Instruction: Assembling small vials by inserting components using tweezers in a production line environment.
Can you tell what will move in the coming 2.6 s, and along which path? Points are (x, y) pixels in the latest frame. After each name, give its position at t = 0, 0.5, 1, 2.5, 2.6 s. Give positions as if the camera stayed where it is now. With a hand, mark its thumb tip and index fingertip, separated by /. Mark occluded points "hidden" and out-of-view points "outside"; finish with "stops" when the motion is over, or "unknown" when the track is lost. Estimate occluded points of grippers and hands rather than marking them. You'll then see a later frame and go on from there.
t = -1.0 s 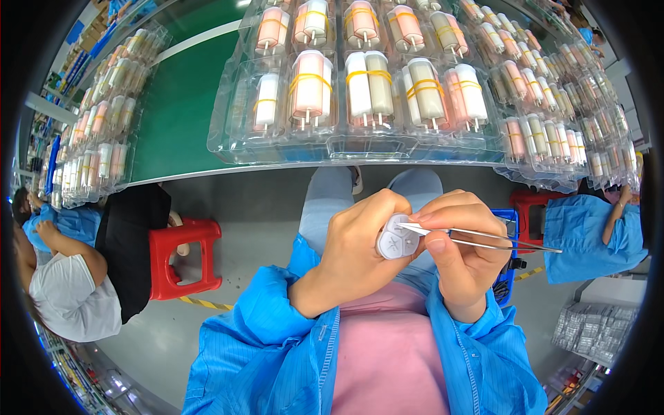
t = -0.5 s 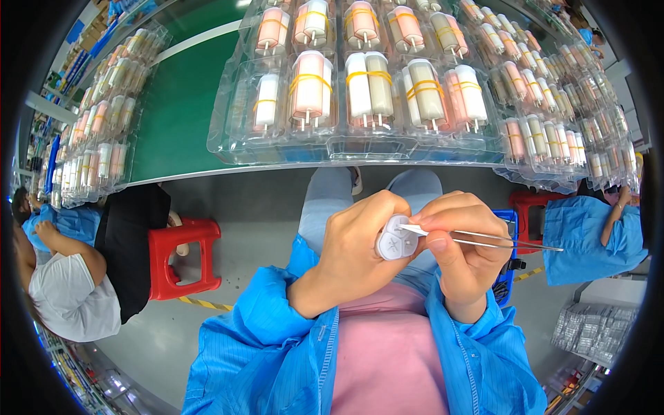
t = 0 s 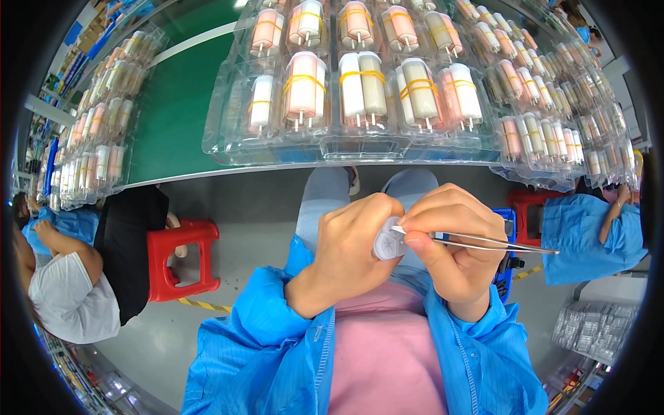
bundle of white-capped vials: (390, 240) (392, 231) (393, 233) (399, 224) (399, 224)
left hand: (405, 233)/(400, 219) (402, 223)/(394, 211) (406, 225)/(396, 213) (416, 231)/(406, 203) (416, 231)/(406, 203)
right hand: (404, 238)/(412, 227) (410, 232)/(420, 214) (426, 239)/(432, 202) (416, 237)/(422, 220) (416, 236)/(422, 220)

